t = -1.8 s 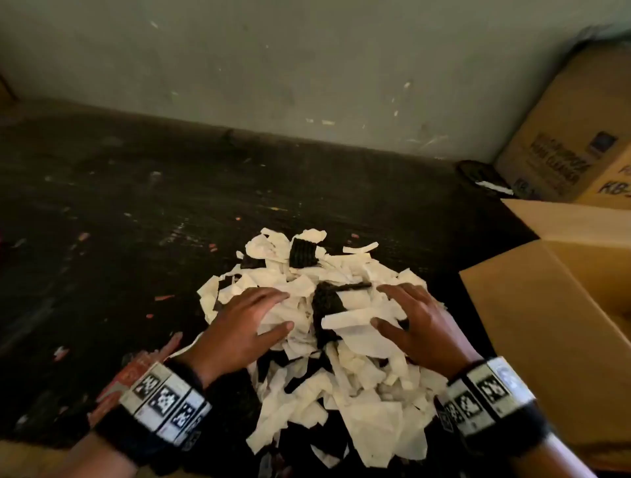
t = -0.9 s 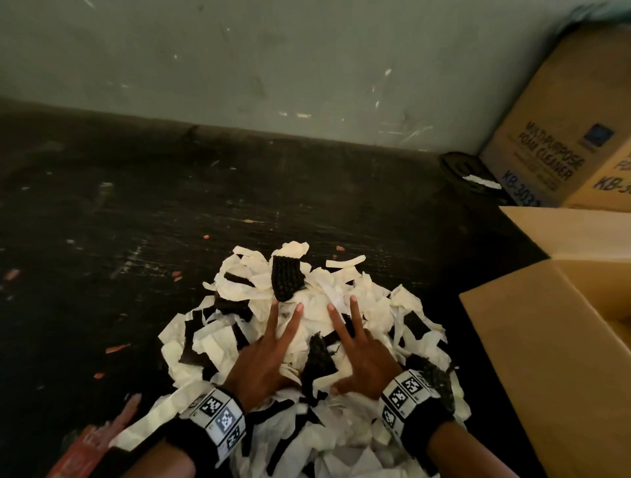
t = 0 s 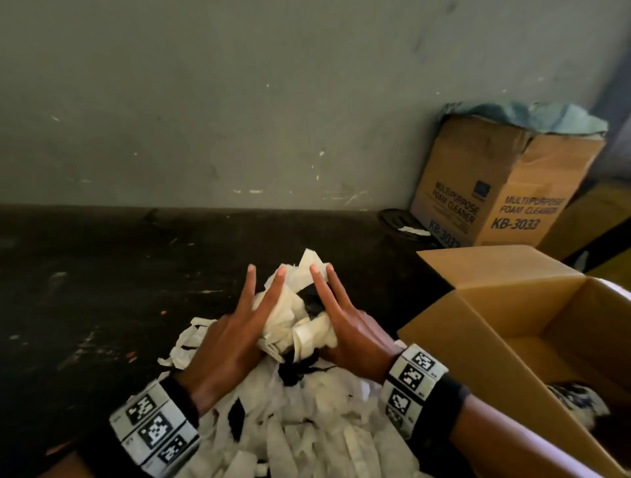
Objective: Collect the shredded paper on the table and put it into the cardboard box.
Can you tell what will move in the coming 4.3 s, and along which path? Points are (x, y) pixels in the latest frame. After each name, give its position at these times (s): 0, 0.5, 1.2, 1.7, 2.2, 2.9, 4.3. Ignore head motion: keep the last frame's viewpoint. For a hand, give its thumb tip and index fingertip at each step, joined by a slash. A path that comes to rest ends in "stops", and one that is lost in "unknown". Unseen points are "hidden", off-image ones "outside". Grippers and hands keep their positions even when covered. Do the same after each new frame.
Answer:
pile of shredded paper: (291, 419) (291, 419) (291, 419) (291, 419) (291, 419) (291, 419) (276, 412)
bunch of shredded paper: (298, 315) (482, 258) (566, 369) (544, 373) stops
left hand: (285, 336)/(277, 268) (492, 283)/(519, 202) (611, 379)/(601, 298) (527, 371)/(551, 321) (540, 353)/(531, 316) (317, 465)/(290, 371) (235, 461)/(262, 395)
right hand: (313, 350)/(322, 263) (514, 291)/(540, 191) (623, 360)/(569, 303) outside/(600, 355) outside/(585, 333) (368, 465)/(333, 354) (302, 462)/(274, 390)

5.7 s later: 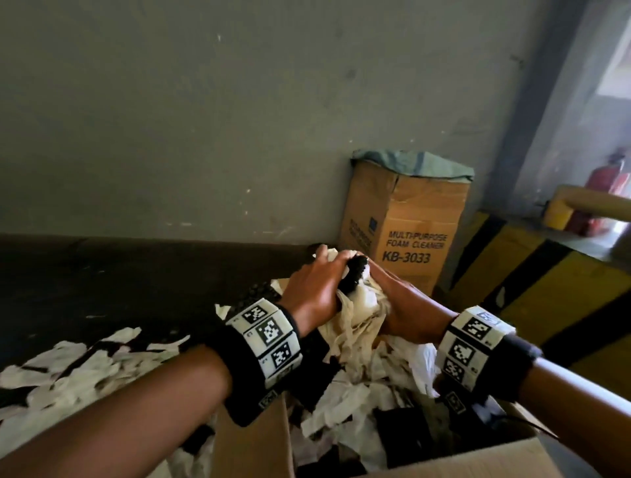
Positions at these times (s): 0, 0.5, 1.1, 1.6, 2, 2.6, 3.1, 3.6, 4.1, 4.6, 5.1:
pile of shredded paper: (89, 379) (89, 379) (89, 379) (89, 379) outside outside (29, 412) (44, 411) (48, 424) (55, 432) (10, 465)
bunch of shredded paper: (355, 310) (391, 371) (346, 387) (346, 387) (346, 387) (346, 387) hidden hidden hidden hidden hidden
bunch of shredded paper: hidden hidden hidden hidden hidden hidden hidden (71, 426) (75, 425) (70, 440) (35, 408)
left hand: (349, 289)/(354, 251) (395, 376)/(395, 307) (268, 365)/(284, 302) outside outside outside/(9, 465) outside/(54, 398) outside/(58, 394) outside/(61, 381) (43, 472)/(69, 401) (13, 419)/(44, 363)
right hand: (353, 328)/(357, 248) (422, 386)/(410, 308) (302, 356)/(294, 291) outside/(89, 414) outside/(121, 461) outside/(113, 421) (97, 463)/(100, 373) (87, 459)/(93, 371) (80, 456)/(77, 377) (85, 450)/(60, 380) (64, 416)/(39, 339)

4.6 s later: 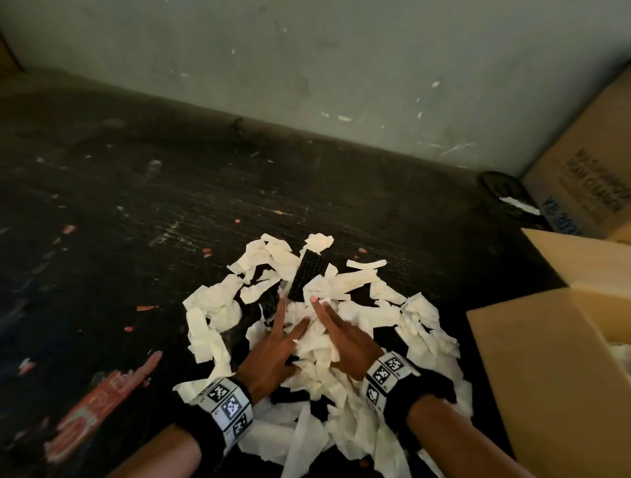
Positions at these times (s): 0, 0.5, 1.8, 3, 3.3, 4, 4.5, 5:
pile of shredded paper: (320, 345) (322, 383) (322, 383) (322, 383) (321, 362) (308, 358) (313, 359) (314, 336)
bunch of shredded paper: (314, 345) (328, 331) outside outside hidden hidden hidden hidden
left hand: (296, 366)/(312, 310) (307, 334)/(334, 287) outside (282, 474)/(317, 358) (279, 472)/(290, 367) (263, 453)/(261, 368) outside/(292, 376) (295, 417)/(296, 323)
right hand: (330, 360)/(314, 293) (348, 344)/(342, 265) outside (364, 412)/(381, 325) (381, 390)/(432, 377) (351, 429)/(402, 395) outside/(370, 372) (333, 408)/(343, 316)

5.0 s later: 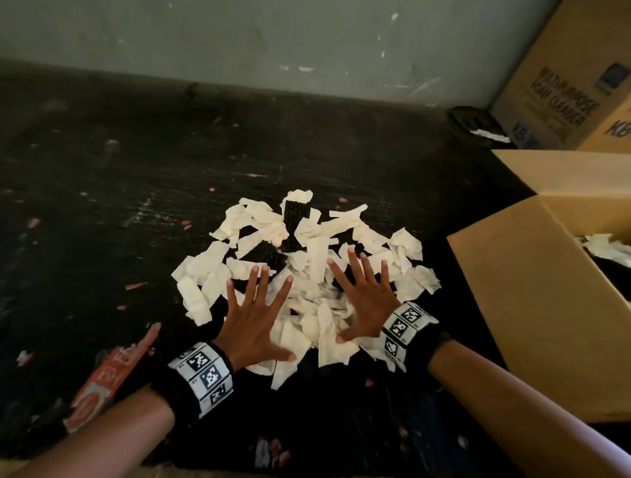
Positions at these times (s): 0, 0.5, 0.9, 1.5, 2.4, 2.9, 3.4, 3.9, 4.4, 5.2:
pile of shredded paper: (308, 286) (305, 275) (304, 274) (299, 238) (299, 238) (299, 238) (299, 238) (299, 238) (297, 271) (289, 276)
bunch of shredded paper: (311, 315) (307, 291) (307, 297) (321, 293) outside outside outside hidden hidden hidden
left hand: (300, 357)/(288, 274) (304, 329)/(298, 252) (295, 311)/(298, 245) (302, 287)/(319, 223) outside outside (485, 252)/(486, 159) (253, 362)/(250, 289) (270, 331)/(274, 267) (273, 313)/(261, 247)
right hand: (334, 344)/(331, 260) (325, 322)/(306, 247) (309, 314)/(301, 246) (319, 299)/(338, 228) outside outside (542, 237)/(508, 164) (362, 379)/(366, 298) (312, 314)/(309, 259) (325, 231)/(336, 226)

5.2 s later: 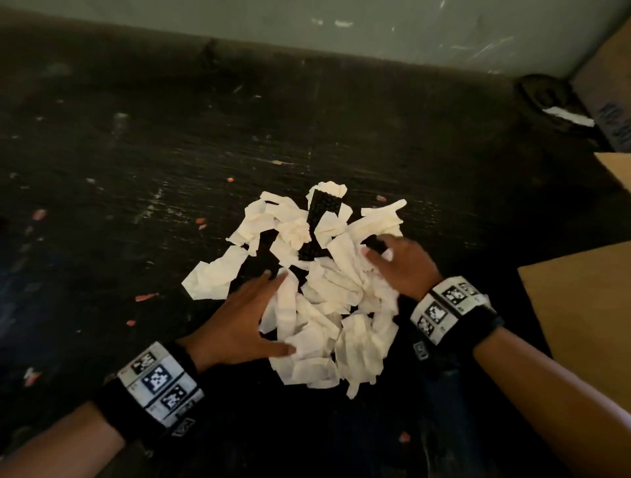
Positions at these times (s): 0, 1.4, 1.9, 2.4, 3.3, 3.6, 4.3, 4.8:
pile of shredded paper: (315, 291) (325, 311) (325, 313) (319, 313) (414, 298) stops
bunch of shredded paper: hidden (325, 306) (313, 314) (311, 308) (376, 274) outside outside outside
left hand: (297, 354)/(285, 266) (305, 390)/(316, 285) (311, 346)/(308, 255) (311, 340)/(305, 261) (359, 298)/(408, 233) unknown
right hand: (361, 247)/(374, 237) (342, 329)/(328, 247) (317, 353)/(315, 260) (312, 338)/(316, 255) (385, 311)/(425, 220) outside outside outside

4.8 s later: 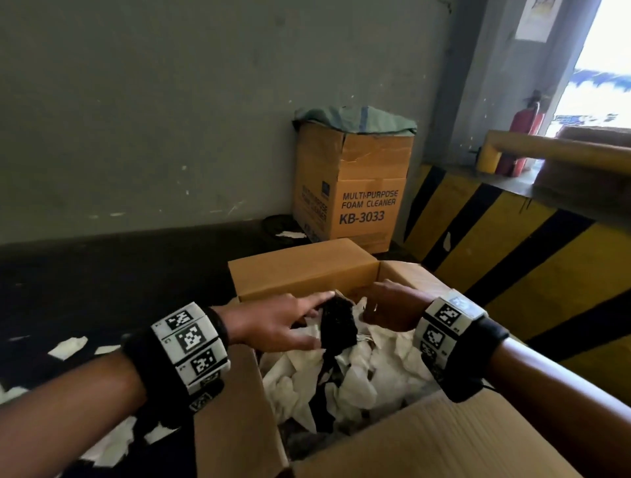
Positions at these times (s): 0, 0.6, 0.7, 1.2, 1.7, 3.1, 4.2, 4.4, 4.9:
pile of shredded paper: (99, 434) (99, 434) (99, 434) outside (51, 477) (63, 477) outside (36, 476) (46, 469)
left hand: (322, 343)/(335, 287) outside outside outside outside outside outside outside outside
right hand: (359, 315)/(345, 295) (20, 467)/(29, 406) outside/(17, 461) outside outside/(87, 465) (53, 357)/(55, 341) (38, 462)/(59, 407) outside/(42, 416) outside/(26, 428)

